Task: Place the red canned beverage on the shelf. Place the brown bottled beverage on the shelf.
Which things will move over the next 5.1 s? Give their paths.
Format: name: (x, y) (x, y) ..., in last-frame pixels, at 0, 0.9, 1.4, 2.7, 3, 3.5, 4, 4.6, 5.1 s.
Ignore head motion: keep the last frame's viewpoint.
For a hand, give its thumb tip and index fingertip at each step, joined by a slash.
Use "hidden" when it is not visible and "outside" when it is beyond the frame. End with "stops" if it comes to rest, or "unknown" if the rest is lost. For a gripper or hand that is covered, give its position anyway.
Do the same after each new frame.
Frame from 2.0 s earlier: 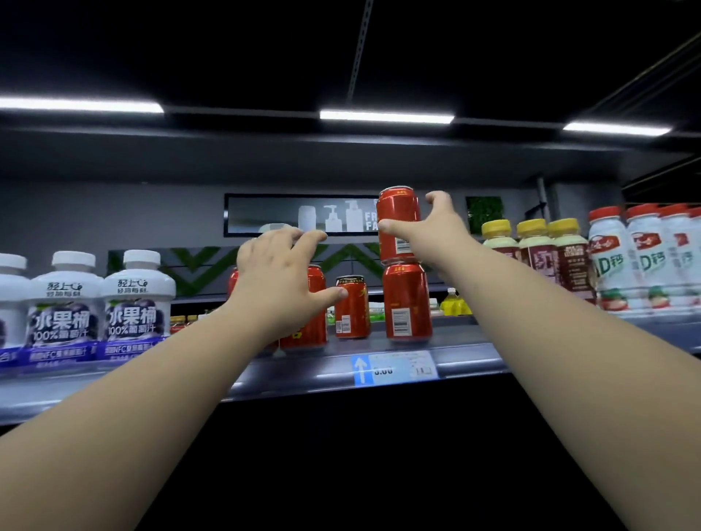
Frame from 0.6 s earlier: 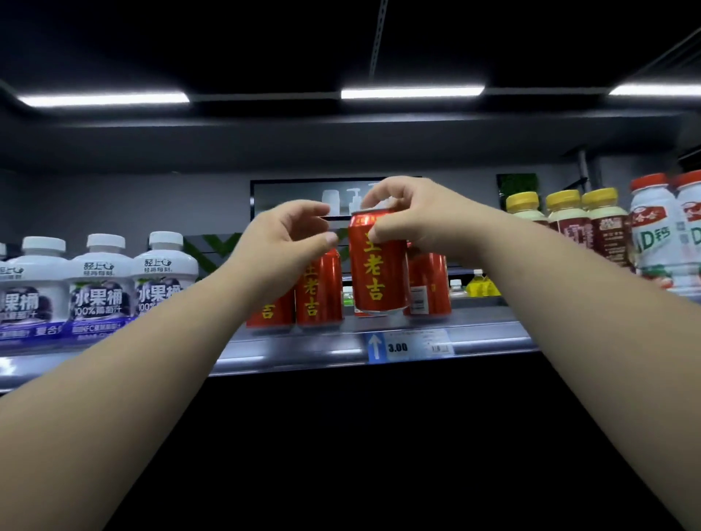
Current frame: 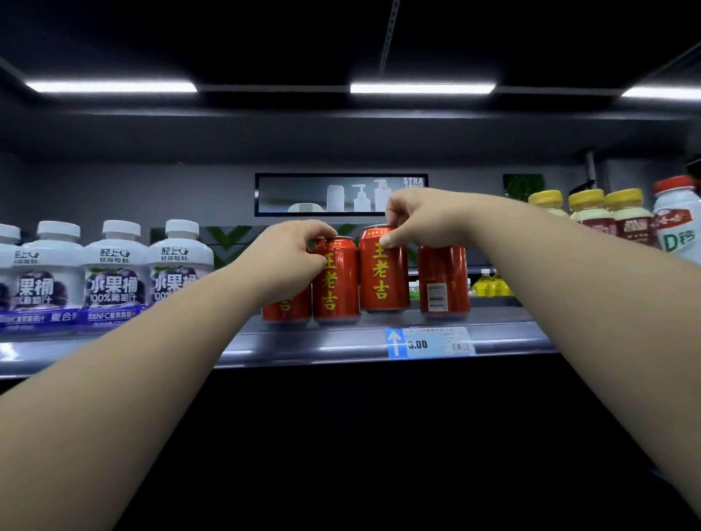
red herbal tea can: (444, 278) (436, 274) (431, 276) stops
brown Costa coffee bottle: (549, 210) (549, 210) (549, 210) (549, 210) (549, 210) (554, 253) (547, 254) stops
brown Costa coffee bottle: (633, 224) (633, 224) (633, 224) (633, 224) (633, 224) (634, 250) (637, 251) (619, 252) (626, 253)
left hand: (322, 254)/(339, 230) (393, 245)/(395, 222) (395, 241)/(393, 230) (519, 278)/(515, 232) (580, 274)/(546, 230) (597, 281)/(535, 250) (584, 287)/(541, 256) (588, 294)/(535, 257) (596, 291)/(537, 255)
right hand: (377, 243)/(388, 231) (430, 240)/(422, 226) (419, 267)/(425, 241) (533, 266)/(533, 243) (635, 259)/(641, 237) (626, 277)/(640, 233) (626, 271)/(612, 247) (618, 279)/(618, 249) (629, 217)/(630, 183)

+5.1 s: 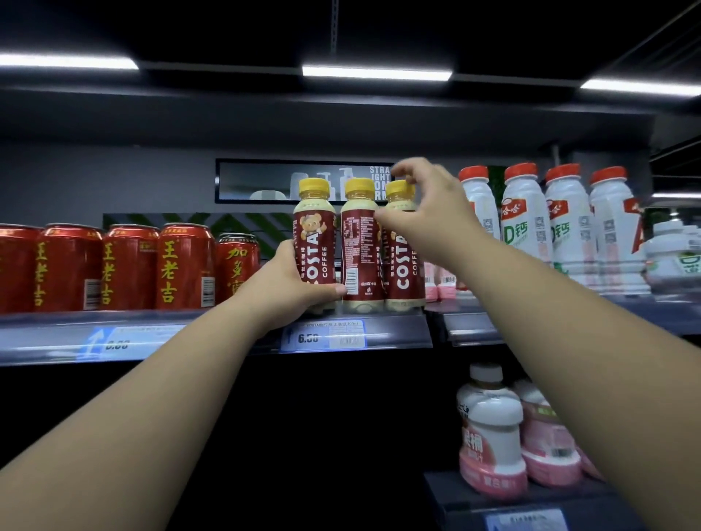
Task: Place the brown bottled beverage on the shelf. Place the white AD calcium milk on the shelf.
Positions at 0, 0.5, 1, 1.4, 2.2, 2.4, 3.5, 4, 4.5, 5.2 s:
white AD calcium milk bottle: (526, 228) (526, 228) (526, 228) (526, 228) (526, 228) (526, 228) (526, 228) (522, 228) (541, 224) (516, 228)
left hand: (349, 287)/(310, 247) (334, 287)/(312, 250) (333, 285)/(311, 248) (334, 286)/(309, 247) (335, 282)/(297, 209) (380, 306)/(363, 237) (521, 282)/(464, 245) (513, 285)/(458, 248) (504, 283)/(461, 242) (496, 282)/(455, 225)
right hand: (378, 209)/(393, 171) (340, 207)/(349, 174) (334, 212)/(345, 176) (349, 204)/(387, 143) (403, 291)/(427, 229) (457, 308)/(468, 260) (512, 268)/(547, 229) (503, 278)/(538, 236) (516, 267)/(550, 231) (508, 272)/(527, 259)

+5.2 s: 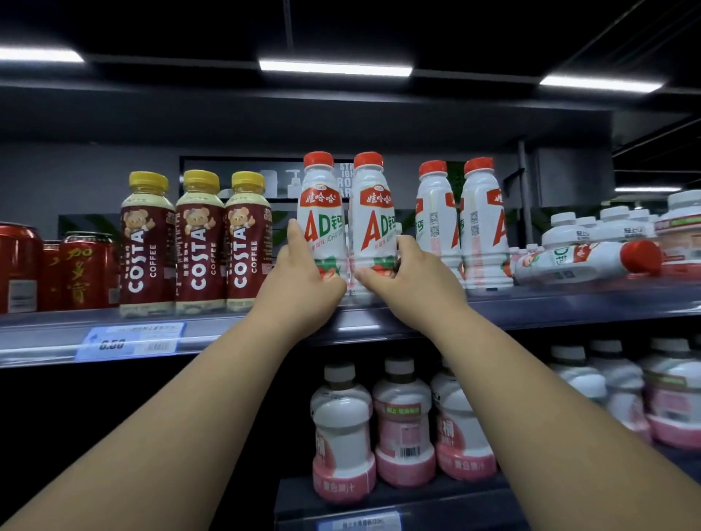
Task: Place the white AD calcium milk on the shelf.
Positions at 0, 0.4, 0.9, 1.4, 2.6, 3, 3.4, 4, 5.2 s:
white AD calcium milk bottle: (436, 222) (436, 222) (438, 223) (451, 223) (427, 222) stops
white AD calcium milk bottle: (587, 262) (587, 262) (587, 262) (587, 262) (588, 260) (577, 224) (544, 222) (531, 222) (516, 219)
left hand: (345, 278)/(308, 219) (386, 288)/(364, 212) (483, 268)/(420, 213) (485, 271)/(444, 233) (546, 274)/(533, 201) (616, 270)/(570, 209) (579, 249)/(563, 246) (538, 277)/(508, 249) (456, 389)/(444, 361)
right hand: (356, 267)/(388, 253) (424, 264)/(457, 229) (478, 267)/(510, 228) (494, 265)/(507, 230) (612, 271)/(623, 221) (637, 188)/(620, 169) (583, 250)/(571, 225) (544, 275)/(539, 251) (519, 397)/(506, 379)

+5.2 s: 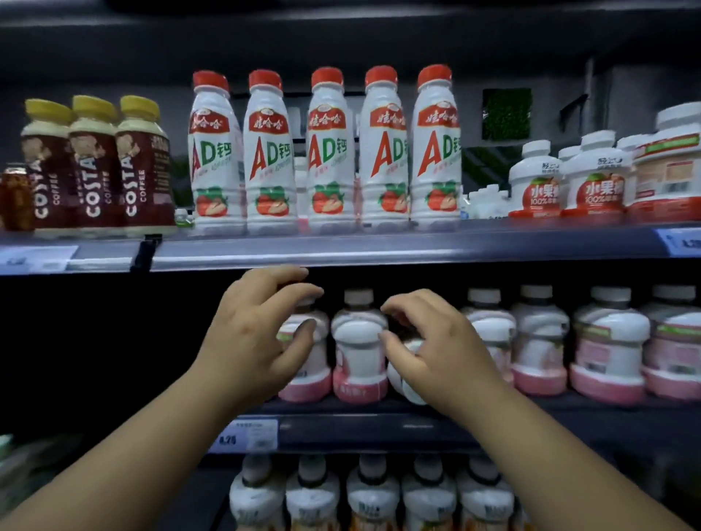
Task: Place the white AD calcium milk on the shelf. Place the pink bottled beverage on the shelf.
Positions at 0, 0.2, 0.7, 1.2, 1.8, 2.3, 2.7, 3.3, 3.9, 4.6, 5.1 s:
pink and white juice bottle: (303, 353) (303, 353) (234, 350) (235, 351) (239, 346) (240, 348) (238, 348) (231, 350) stops
pink and white juice bottle: (359, 346) (359, 346) (269, 356) (265, 358) (278, 353) (284, 351) stops
pink and white juice bottle: (407, 374) (407, 374) (407, 374) (407, 374) (407, 374) (407, 374) (407, 374) (407, 374) (407, 374) (421, 368) (416, 347)
left hand: (311, 319)/(313, 293) (266, 354)/(265, 322) (271, 380)/(224, 325) (260, 385)/(235, 338) (264, 391)/(240, 345) (256, 396)/(238, 348) (253, 401)/(231, 347) (255, 383)/(223, 316) (301, 386)/(316, 332) (366, 396)/(380, 348) (397, 380)/(397, 322)
right hand: (384, 332)/(382, 315) (349, 358)/(349, 333) (276, 358)/(277, 297) (265, 354)/(289, 305) (257, 340)/(303, 287) (262, 339)/(306, 283) (262, 343)/(296, 286) (348, 334)/(371, 282) (334, 341)/(359, 295) (418, 402)/(426, 363) (419, 309)/(425, 289)

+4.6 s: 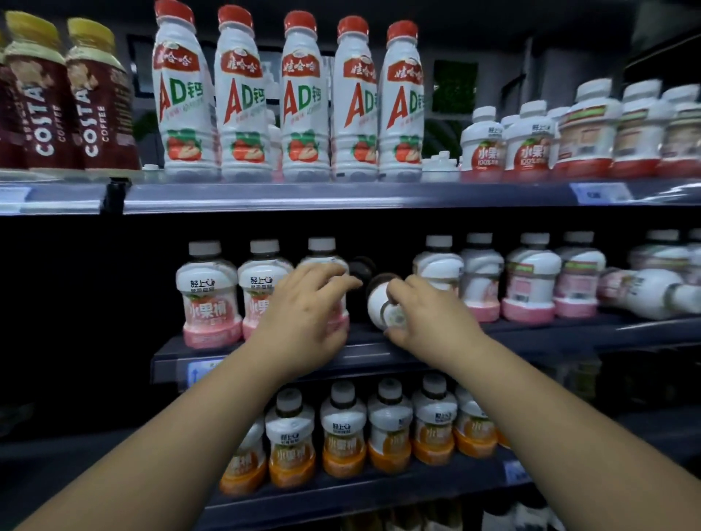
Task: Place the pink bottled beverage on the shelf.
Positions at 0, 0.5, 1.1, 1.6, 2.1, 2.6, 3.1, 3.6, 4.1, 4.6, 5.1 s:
pink and white juice bottle: (387, 303) (384, 284) (374, 288) stops
pink and white juice bottle: (439, 274) (439, 274) (439, 274) (439, 274) (439, 274) (442, 279) (434, 280) (427, 283) stops
left hand: (343, 323)/(354, 284) (369, 309)/(368, 261) (327, 312)/(329, 267) (322, 325)/(324, 272) (470, 331)/(439, 266) (471, 311)/(421, 255) (459, 317)/(442, 254) (450, 320)/(440, 264) (455, 327)/(437, 260) (483, 323)/(471, 255) (560, 293)/(550, 250)
right hand: (385, 329)/(392, 297) (387, 249)/(391, 232) (365, 306)/(398, 244) (370, 321)/(409, 264) (479, 312)/(495, 274) (469, 300)/(504, 248) (462, 310)/(503, 253) (459, 310)/(507, 258) (461, 312)/(504, 256) (510, 308)/(530, 264) (575, 301)/(606, 253)

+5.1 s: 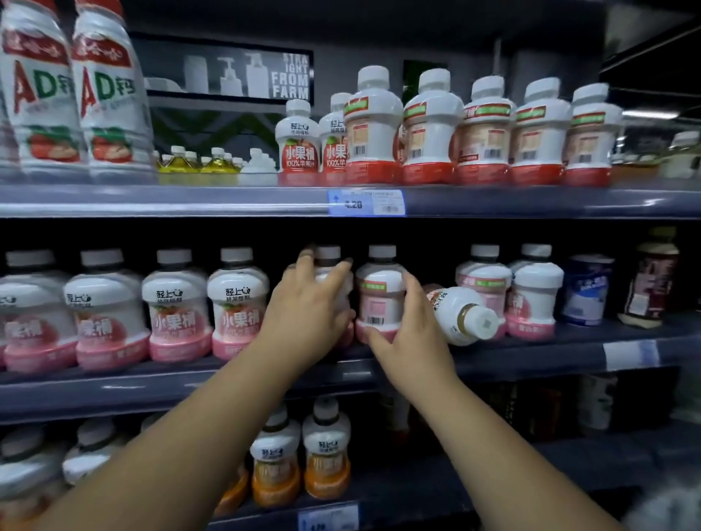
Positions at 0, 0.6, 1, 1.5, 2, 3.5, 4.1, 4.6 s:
pink and white juice bottle: (330, 297) (317, 299) (315, 300) (307, 302) (299, 301) (307, 300) stops
pink and white juice bottle: (381, 296) (372, 298) (370, 298) (363, 299) (356, 298) stops
pink and white juice bottle: (460, 314) (460, 314) (460, 314) (460, 314) (460, 314) (446, 315) (427, 297) (410, 296)
left hand: (346, 318)/(342, 267) (340, 293)/(325, 259) (320, 296)/(318, 265) (320, 292)/(319, 256) (304, 301)/(300, 271) (429, 346)/(431, 292) (394, 309)/(385, 264) (379, 312)/(381, 269)
right hand: (364, 328)/(405, 272) (338, 326)/(395, 272) (356, 322)/(396, 277) (342, 320)/(388, 294) (327, 335)/(370, 293) (445, 346)/(459, 315) (417, 302)/(439, 253) (398, 330)/(440, 271)

